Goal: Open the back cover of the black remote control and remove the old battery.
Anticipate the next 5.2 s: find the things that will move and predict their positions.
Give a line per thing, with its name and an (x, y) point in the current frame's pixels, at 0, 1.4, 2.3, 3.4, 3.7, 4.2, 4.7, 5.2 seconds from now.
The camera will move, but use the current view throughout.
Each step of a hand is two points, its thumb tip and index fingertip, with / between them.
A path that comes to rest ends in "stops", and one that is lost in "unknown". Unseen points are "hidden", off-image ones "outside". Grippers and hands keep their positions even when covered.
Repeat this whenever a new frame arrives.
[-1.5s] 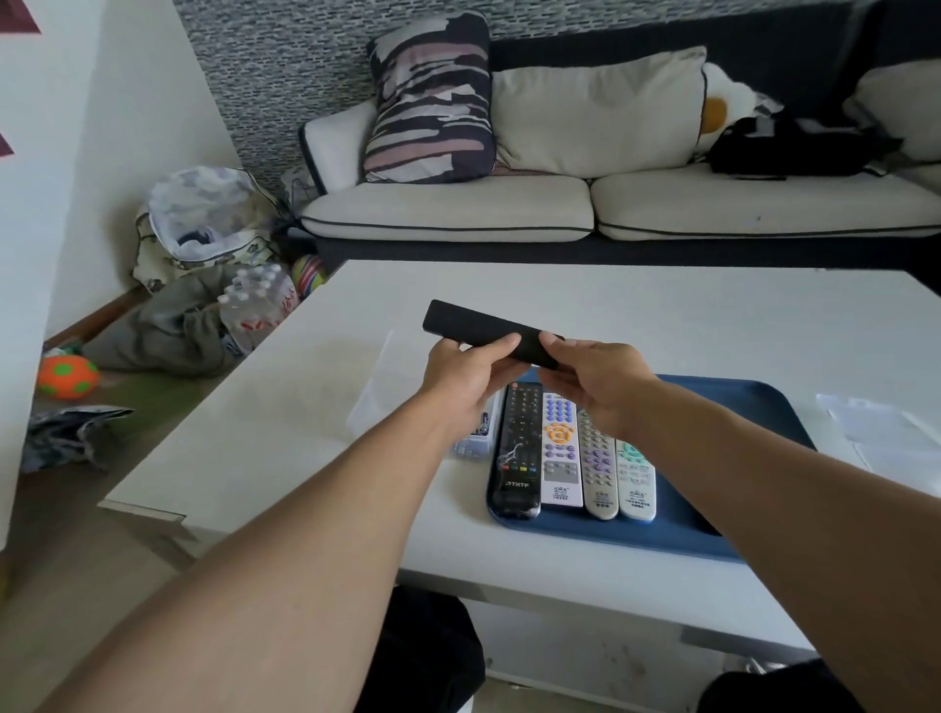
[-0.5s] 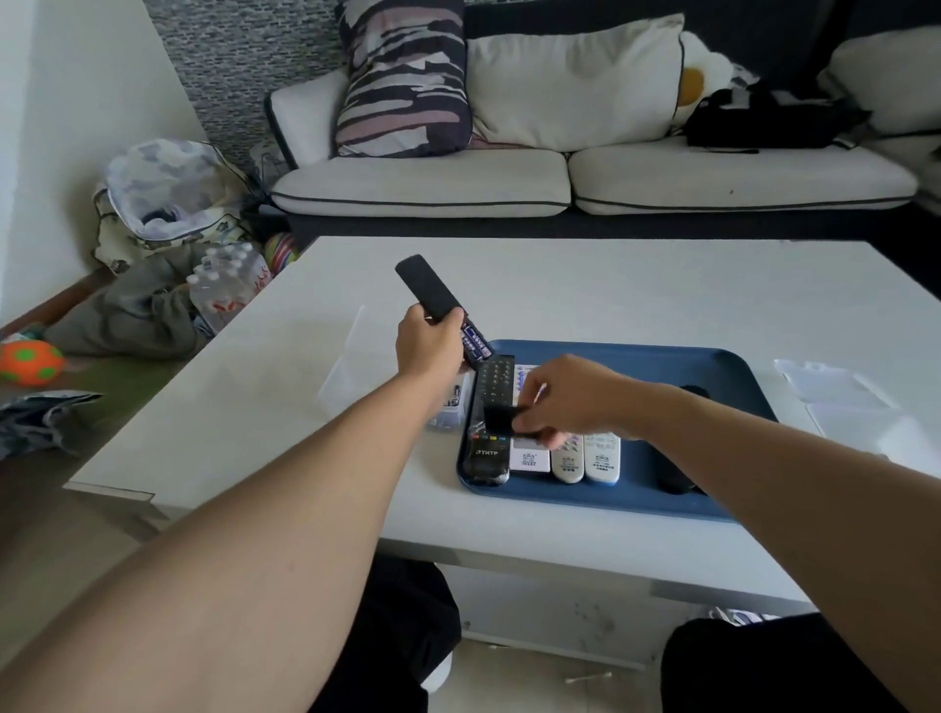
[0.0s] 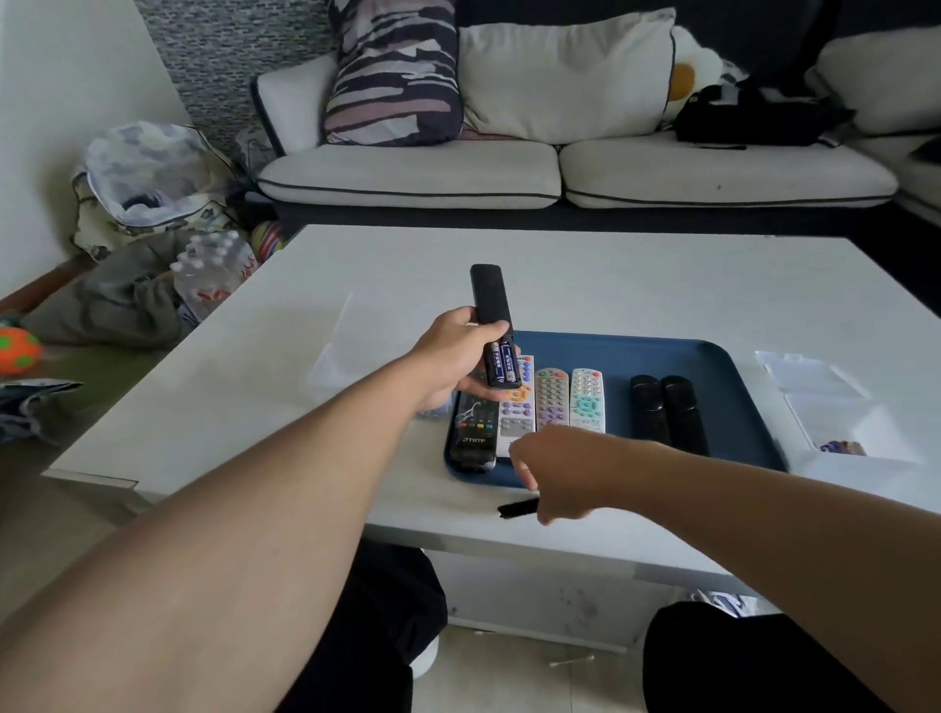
flat black remote control: (494, 323) (514, 331) (519, 336) (511, 332) (517, 329) (511, 313) (500, 310) (487, 315)
pair of dark blue batteries: (501, 363) (520, 372) (525, 374) (495, 373) (493, 373) hidden hidden hidden
left hand: (505, 325)/(505, 332) (514, 323)/(531, 335) (515, 330)/(531, 349) (510, 318)/(523, 338) (510, 311)/(526, 341) (510, 298)/(524, 326) (497, 296)/(510, 323) (477, 298)/(501, 325)
right hand: (542, 509)/(534, 483) (517, 392)/(511, 340) (507, 385)/(526, 355) (522, 367)/(512, 370) (500, 376)/(500, 374) (493, 366)/(497, 362) (505, 345)/(500, 348) (476, 358)/(460, 350)

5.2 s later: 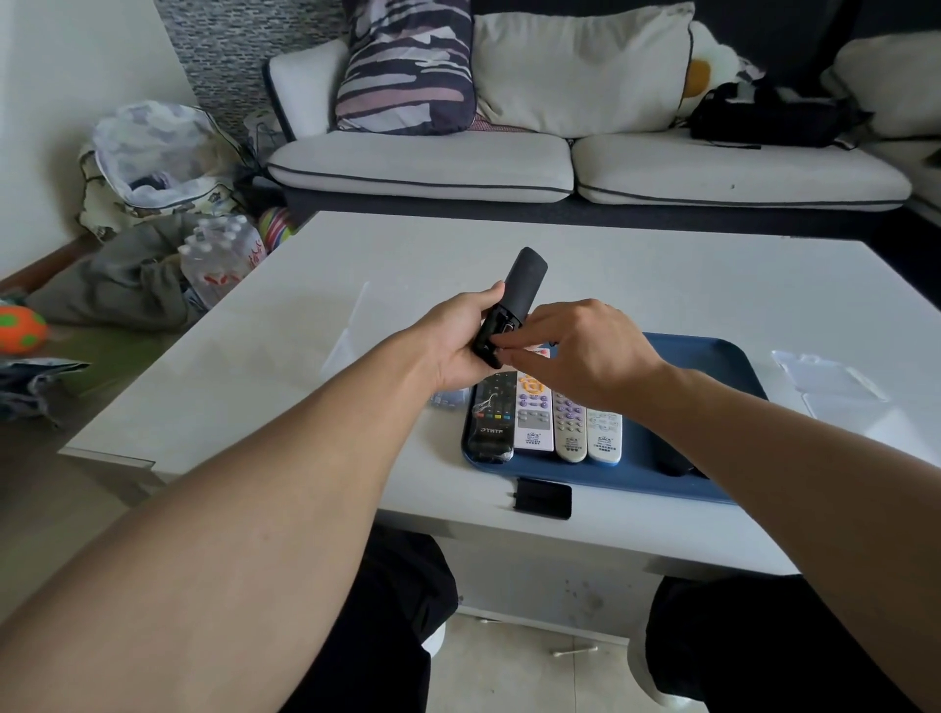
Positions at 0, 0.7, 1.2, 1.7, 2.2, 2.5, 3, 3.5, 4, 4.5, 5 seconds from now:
flat black remote control: (510, 306) (496, 312) (497, 323) (523, 330) (594, 370) (643, 396) (631, 410) (631, 424) stops
pair of dark blue batteries: hidden hidden (581, 325) hidden hidden hidden hidden hidden hidden (843, 445) (833, 432)
left hand: (501, 289)/(524, 317) (492, 297)/(511, 320) (481, 318)/(502, 329) (511, 327)/(532, 340) (577, 354)/(587, 363) (584, 358)/(584, 368) (598, 419)/(603, 418) (607, 410)/(610, 408) (660, 384)/(667, 360) (620, 391)/(632, 372) (622, 371)/(635, 352)
right hand: (502, 348)/(485, 340) (498, 368)/(478, 353) (552, 288)/(563, 309) (535, 389)/(544, 375) (595, 406)/(604, 399) (640, 434)/(656, 430) (629, 454)/(641, 445) (635, 447)/(651, 441) (825, 392)/(822, 391) (844, 433)/(821, 429) (851, 414)/(816, 417)

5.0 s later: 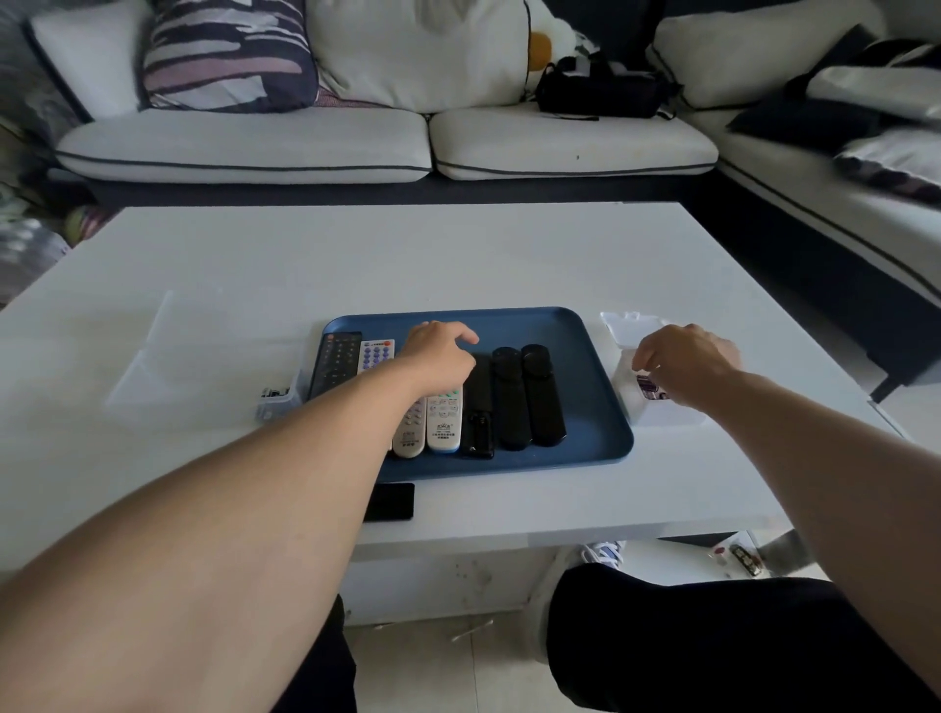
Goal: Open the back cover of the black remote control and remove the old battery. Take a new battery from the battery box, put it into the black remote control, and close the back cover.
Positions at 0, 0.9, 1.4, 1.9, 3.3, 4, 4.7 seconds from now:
clear plastic battery box: (210, 365) (220, 371) (238, 325) (240, 317) (227, 372) (202, 369) (202, 369)
left hand: (462, 355)/(477, 333) (143, 388)/(102, 399) (118, 364)/(129, 327) (121, 333)/(137, 300) (149, 328)/(100, 306) (477, 448)/(451, 330) (485, 463)/(466, 345)
right hand: (663, 365)/(637, 372) (299, 349)/(285, 351) (283, 355)/(246, 364) (265, 368)/(251, 375) (435, 330)/(426, 340) (490, 362)/(498, 376) (472, 359)/(489, 370)

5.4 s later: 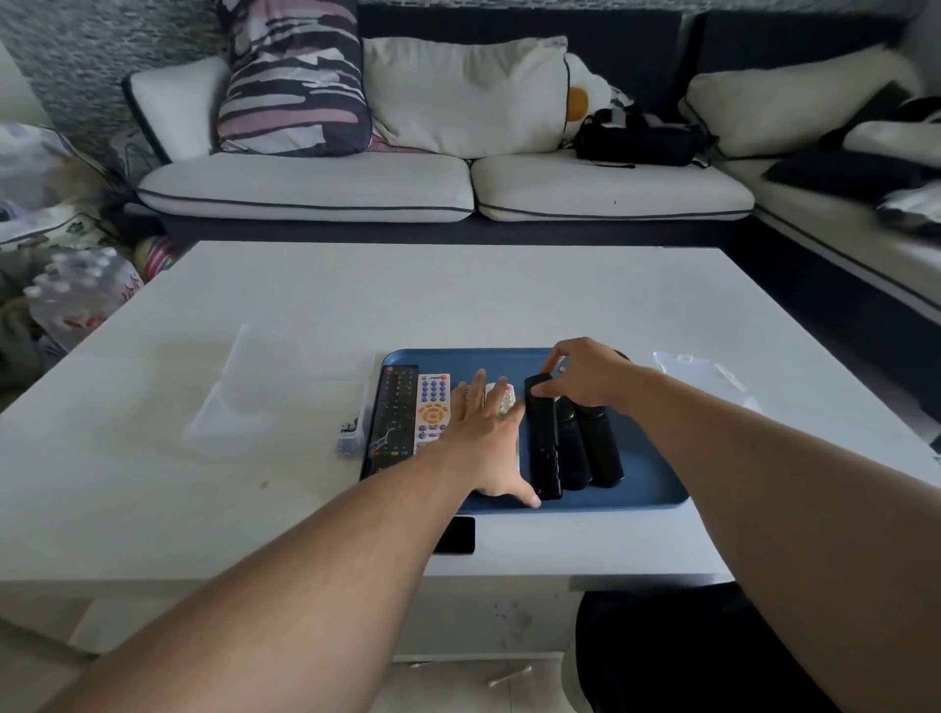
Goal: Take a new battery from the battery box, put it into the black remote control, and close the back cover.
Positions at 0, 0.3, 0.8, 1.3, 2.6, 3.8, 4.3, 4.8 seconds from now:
flat black remote control: (544, 434) (527, 393) (425, 341) (422, 342) (442, 341) (412, 336) (409, 338) (401, 336)
dark blue battery: hidden hidden (532, 360) (497, 361) (446, 378) (434, 376) stops
dark blue battery: hidden hidden (538, 365) (500, 367) hidden (486, 355) (476, 357) (453, 359)
left hand: (539, 499)/(520, 389) (560, 437)/(533, 376) (429, 330)/(441, 350) (422, 330)/(437, 345) (447, 337)/(468, 359) (426, 354)/(437, 344) stops
right hand: (532, 388)/(546, 378) (532, 352)/(538, 349) (516, 335)/(497, 348) (484, 343)/(472, 349) (439, 361)/(451, 342) (473, 335)/(474, 327) (470, 339)/(466, 330) (458, 367)/(454, 355)

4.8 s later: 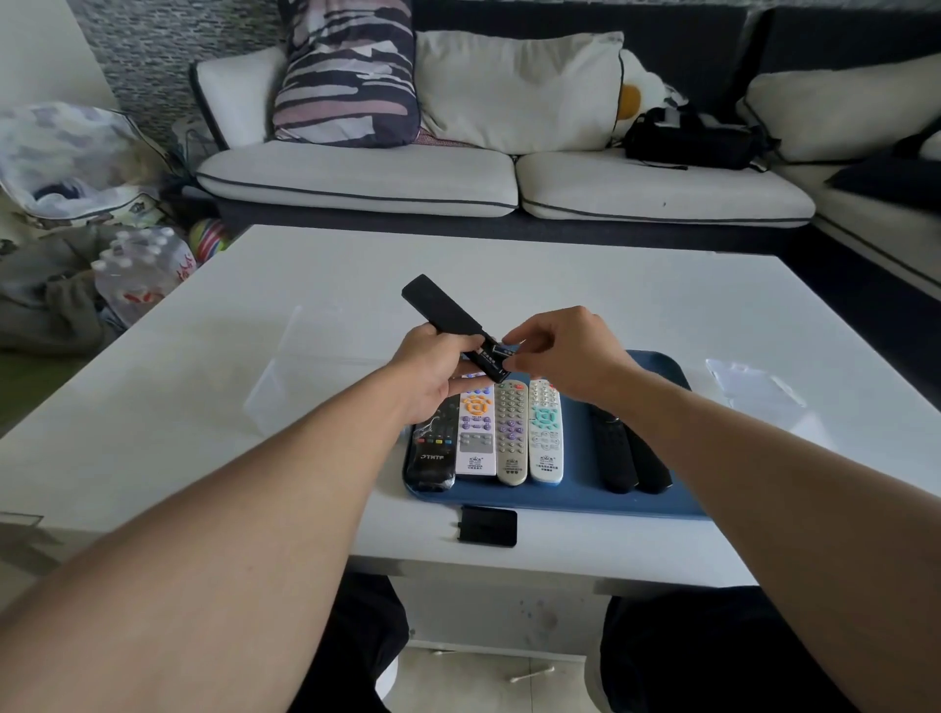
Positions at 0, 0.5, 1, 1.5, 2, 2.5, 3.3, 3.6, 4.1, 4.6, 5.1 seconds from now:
flat black remote control: (456, 325) (454, 321) (475, 334) (486, 337) (491, 344) (458, 339) (452, 337) (447, 334) (476, 329) (485, 325) (490, 324)
black battery cover: (488, 526) (488, 526) (488, 526) (488, 526) (488, 526) (488, 526) (468, 516) (505, 363) (508, 374) (514, 365) (517, 355)
dark blue battery: (488, 363) (485, 362) (494, 380) (499, 387) (500, 395) (475, 387) (468, 385) (468, 377) hidden hidden hidden
dark blue battery: (504, 351) (496, 356) (506, 374) (511, 380) (513, 390) (485, 383) (480, 380) (480, 372) hidden hidden hidden
left hand: (479, 344)/(481, 339) (487, 344)/(480, 331) (505, 360)/(500, 349) (510, 366)/(507, 347) (512, 380)/(512, 357) (487, 369)/(475, 353) (474, 357)/(469, 348) (468, 349)/(467, 344) (509, 351)/(500, 338) (511, 343)/(501, 338) (477, 303)/(486, 311)
right hand: (509, 360)/(505, 347) (500, 372)/(500, 354) (518, 395)/(523, 387) (518, 403)/(527, 387) (519, 411)/(539, 393) (504, 472)/(517, 461) (503, 498)/(501, 494) (503, 374)/(516, 385) (507, 382)/(528, 367) (518, 371)/(528, 383) (530, 360)/(521, 379)

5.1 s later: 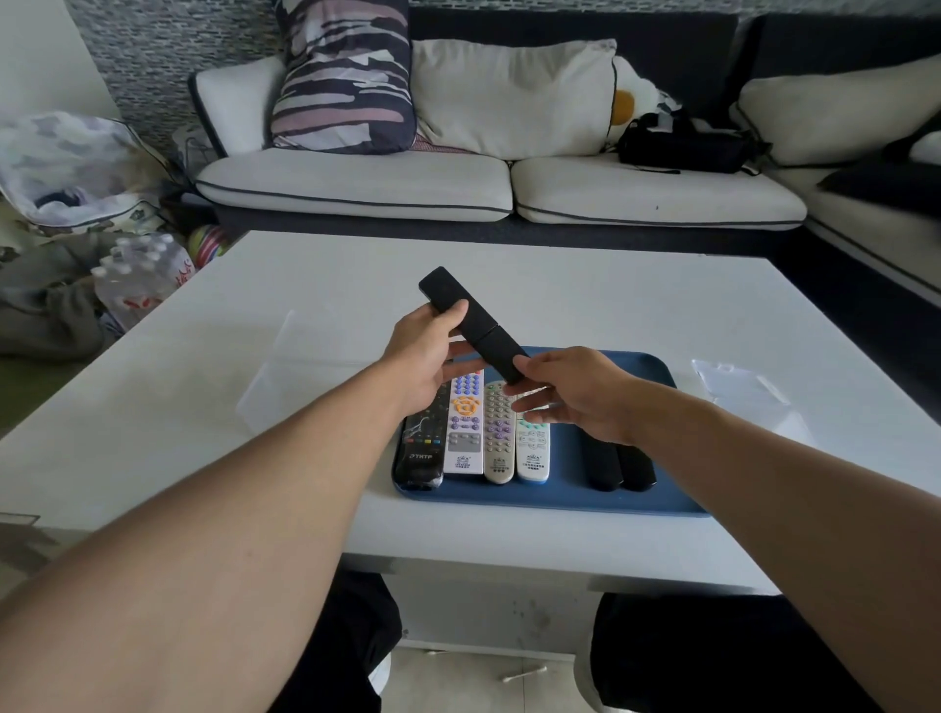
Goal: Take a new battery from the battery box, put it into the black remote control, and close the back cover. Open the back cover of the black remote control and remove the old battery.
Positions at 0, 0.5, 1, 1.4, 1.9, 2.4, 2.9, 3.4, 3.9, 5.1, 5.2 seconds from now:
flat black remote control: (476, 325) (514, 329) (571, 387) (561, 421) (566, 440) stops
black battery cover: (503, 356) (548, 359) (555, 402) (561, 435) (568, 474) stops
rounded black remote control: (600, 457) (600, 457) (600, 457) (600, 457) (600, 457) (598, 436) (593, 434) (592, 377) (507, 309) (514, 330) (492, 330)
left hand: (464, 305)/(473, 313) (505, 324)/(508, 333) (526, 465)/(526, 400) (520, 479)/(527, 408) (525, 475)/(526, 409) (570, 491)/(563, 415) (572, 487)/(568, 422) (578, 469)/(565, 411) (511, 317)/(514, 327) (488, 306)/(493, 322) (455, 296)/(461, 314)
right hand: (515, 360)/(508, 379) (521, 335)/(529, 337) (606, 398)/(591, 404) (578, 454)/(568, 439) (587, 445)/(570, 443) (586, 482)/(594, 426) (588, 490)/(588, 419) (601, 383)/(606, 401) (529, 346)/(537, 306) (525, 376)/(535, 353) (528, 389)/(535, 361)

